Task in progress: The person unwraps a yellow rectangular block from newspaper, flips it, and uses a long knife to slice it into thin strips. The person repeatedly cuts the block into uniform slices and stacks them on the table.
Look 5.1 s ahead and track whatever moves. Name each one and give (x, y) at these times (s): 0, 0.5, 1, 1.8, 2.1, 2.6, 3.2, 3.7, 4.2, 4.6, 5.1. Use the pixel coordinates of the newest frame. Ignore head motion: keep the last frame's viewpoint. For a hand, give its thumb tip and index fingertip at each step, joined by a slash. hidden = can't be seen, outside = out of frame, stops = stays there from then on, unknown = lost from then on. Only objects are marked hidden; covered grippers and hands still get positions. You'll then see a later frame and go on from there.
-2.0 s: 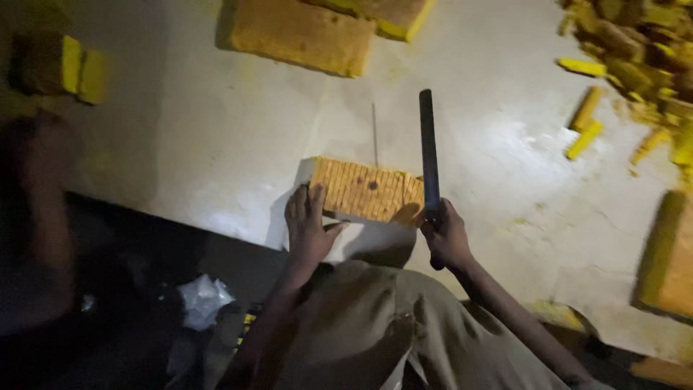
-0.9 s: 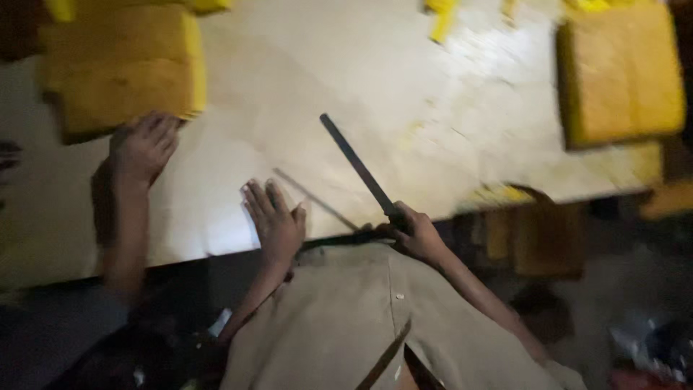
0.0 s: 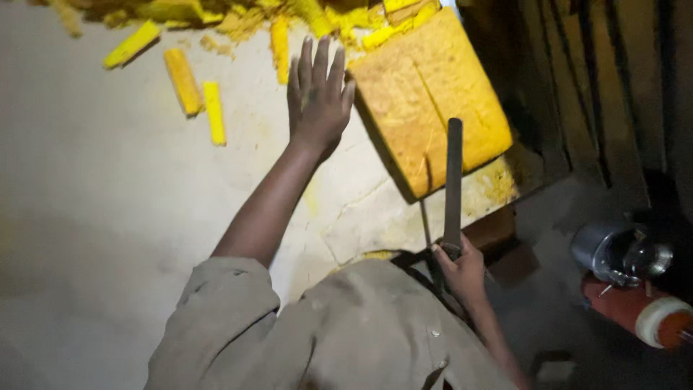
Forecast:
long knife: (454, 200) (449, 130) (314, 239) (276, 250) (302, 292) (307, 263) (262, 245) (294, 266) (295, 308) (256, 248) (291, 274)
yellow rectangular block: (403, 121) (383, 153) (231, 281) (215, 306) (214, 312) (214, 304) stops
thin yellow slice: hidden hidden hidden hidden hidden (277, 257) (217, 131) stops
left hand: (354, 90)/(342, 54) (358, 136)/(335, 94) (257, 299)/(202, 281) (266, 286)/(242, 260) (266, 292)/(240, 265) (288, 289)/(284, 273) (259, 276)/(238, 253) (268, 285)/(238, 259) (261, 285)/(233, 261) (259, 283)/(230, 258) (257, 284)/(227, 261)
right hand: (435, 246)/(444, 238) (420, 194)/(434, 187) (330, 284)/(334, 277) (303, 291)/(304, 273) (324, 343)/(324, 309) (322, 319)/(327, 304) (293, 293)/(296, 266) (320, 314)/(324, 291) (307, 367)/(318, 331) (280, 303)/(289, 272) (322, 327)/(318, 295)

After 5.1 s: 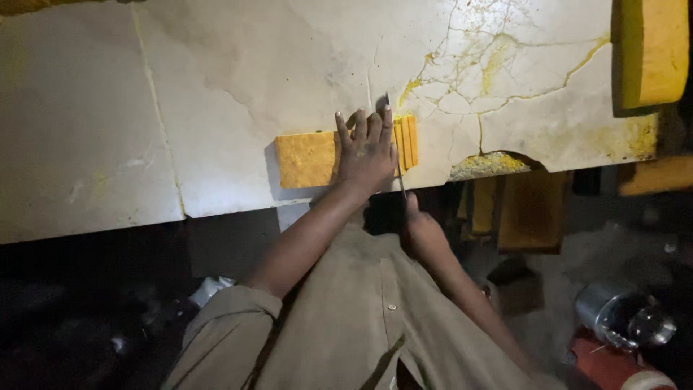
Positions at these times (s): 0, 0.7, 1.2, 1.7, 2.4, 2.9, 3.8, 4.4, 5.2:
long knife: (400, 169) (398, 172) (400, 177) (382, 115) (377, 111) (382, 161) (365, 111) (366, 127) (352, 110)
left hand: (392, 148)/(384, 108) (387, 148)/(378, 109) (382, 148)/(373, 111) (376, 141)/(369, 104) (370, 144)/(363, 106) (371, 144)/(361, 107) (361, 143)/(351, 106) (360, 143)/(350, 106) (353, 144)/(342, 105)
right hand: (408, 231)/(418, 198) (410, 229)/(416, 201) (405, 231)/(416, 208) (383, 185)/(399, 159) (381, 186)/(398, 148) (394, 217)/(401, 185) (368, 179)/(381, 156) (364, 197)/(385, 166) (353, 187)/(369, 153)

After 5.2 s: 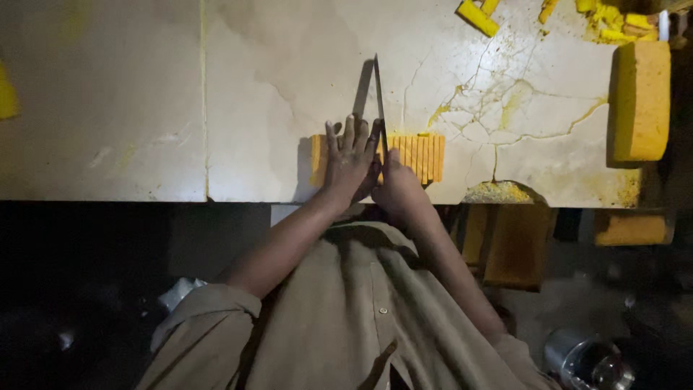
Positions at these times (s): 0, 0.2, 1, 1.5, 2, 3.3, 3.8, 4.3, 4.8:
long knife: (383, 126) (392, 198) (391, 211) (374, 145) (375, 148) (364, 180) (369, 187) (361, 137) (358, 179)
left hand: (378, 157)/(374, 120) (379, 163)/(373, 126) (375, 161)/(369, 125) (370, 160)/(365, 125) (366, 153)/(364, 117) (359, 155)/(353, 119) (356, 156)/(351, 120) (348, 157)/(346, 121) (351, 158)/(346, 121)
right hand: (373, 197)/(391, 168) (383, 254)/(400, 216) (387, 266)/(396, 232) (369, 214)/(387, 186) (370, 206)/(386, 179) (367, 233)/(378, 211) (366, 236)/(383, 221) (354, 200)/(371, 171) (360, 227)/(375, 211)

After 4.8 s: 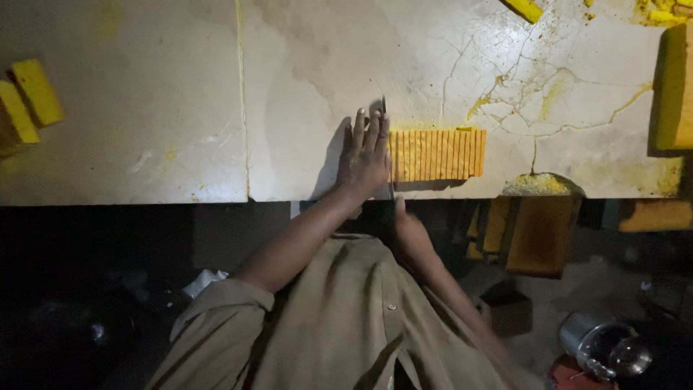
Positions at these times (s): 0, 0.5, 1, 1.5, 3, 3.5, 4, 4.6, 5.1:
long knife: (391, 173) (401, 207) (380, 123) (382, 147) (367, 119) (366, 174) (463, 125) (435, 86) outside
yellow rectangular block: (419, 155) (421, 155) (421, 152) (421, 153) (420, 150) (422, 153) (411, 150) (363, 120) (200, 45)
left hand: (387, 153)/(383, 116) (382, 151)/(379, 116) (376, 149)/(373, 112) (375, 146)/(371, 109) (362, 150)/(359, 112) (361, 153)/(354, 116) (325, 168)/(329, 156) (310, 155)/(285, 124) (172, 84)/(101, 35)
right hand: (395, 222)/(408, 205) (408, 235)/(409, 237) (375, 198)/(390, 171) (380, 206)/(390, 170) (359, 189)/(378, 153) (372, 212)/(369, 219) (464, 194)/(469, 173) (425, 134)/(429, 125) (280, 62)/(274, 45)

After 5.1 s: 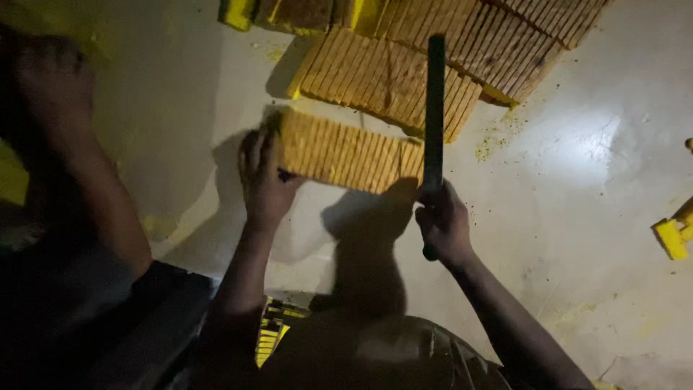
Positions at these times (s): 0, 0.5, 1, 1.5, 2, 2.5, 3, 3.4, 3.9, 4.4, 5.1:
long knife: (434, 141) (457, 248) (555, 374) outside outside (653, 385) (549, 361) (542, 336) (532, 375) (562, 349) (567, 331)
yellow rectangular block: (351, 152) (362, 139) stops
yellow rectangular block: outside outside outside outside outside (579, 313) (506, 311) (498, 319) (495, 330) (490, 318) (512, 281)
thin yellow slice: hidden hidden hidden hidden hidden hidden hidden hidden hidden (575, 350) (662, 244)
left hand: (310, 177)/(274, 133) (344, 210)/(317, 181) (521, 372)/(544, 348) (691, 336)/outside outside (569, 340)/(628, 313) (540, 348)/(579, 308) (546, 354)/(571, 325) (557, 359)/(575, 331) (537, 356)/(544, 343) (562, 257)/(567, 226)
right hand: (424, 211)/(424, 192) (457, 309)/(460, 298) outside outside outside outside outside (521, 379)/(534, 365) outside (523, 386)/(543, 381) (539, 378)/(557, 364)

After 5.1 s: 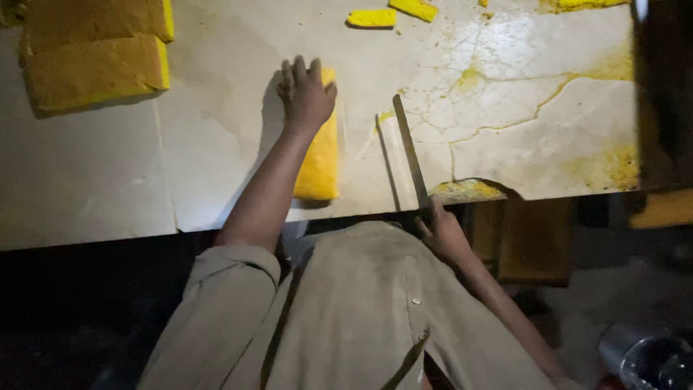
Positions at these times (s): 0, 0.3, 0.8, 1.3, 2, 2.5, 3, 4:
long knife: (414, 163) (366, 152) (340, 89) (347, 147) (377, 157) (381, 161) (458, 74) (391, 153)
yellow rectangular block: (317, 135) (315, 133) (314, 132) (312, 131) (311, 115) (286, 49) (284, 65) (326, 178)
small crumbly yellow scrap: hidden hidden hidden hidden (363, 140) (377, 145) hidden hidden
left hand: (337, 88)/(322, 61) (312, 158)/(295, 119) (313, 177)/(317, 150) (328, 182)/(315, 143) (325, 183)/(327, 154) (272, 56)/(258, 20) (318, 84)/(300, 15) (381, 172)/(377, 145)
right hand: (417, 221)/(428, 200) (368, 206)/(379, 185) (340, 139)/(351, 124) (346, 200)/(356, 182) (369, 209)/(383, 192) (426, 164)/(412, 146) (451, 125)/(458, 126) (399, 219)/(408, 192)

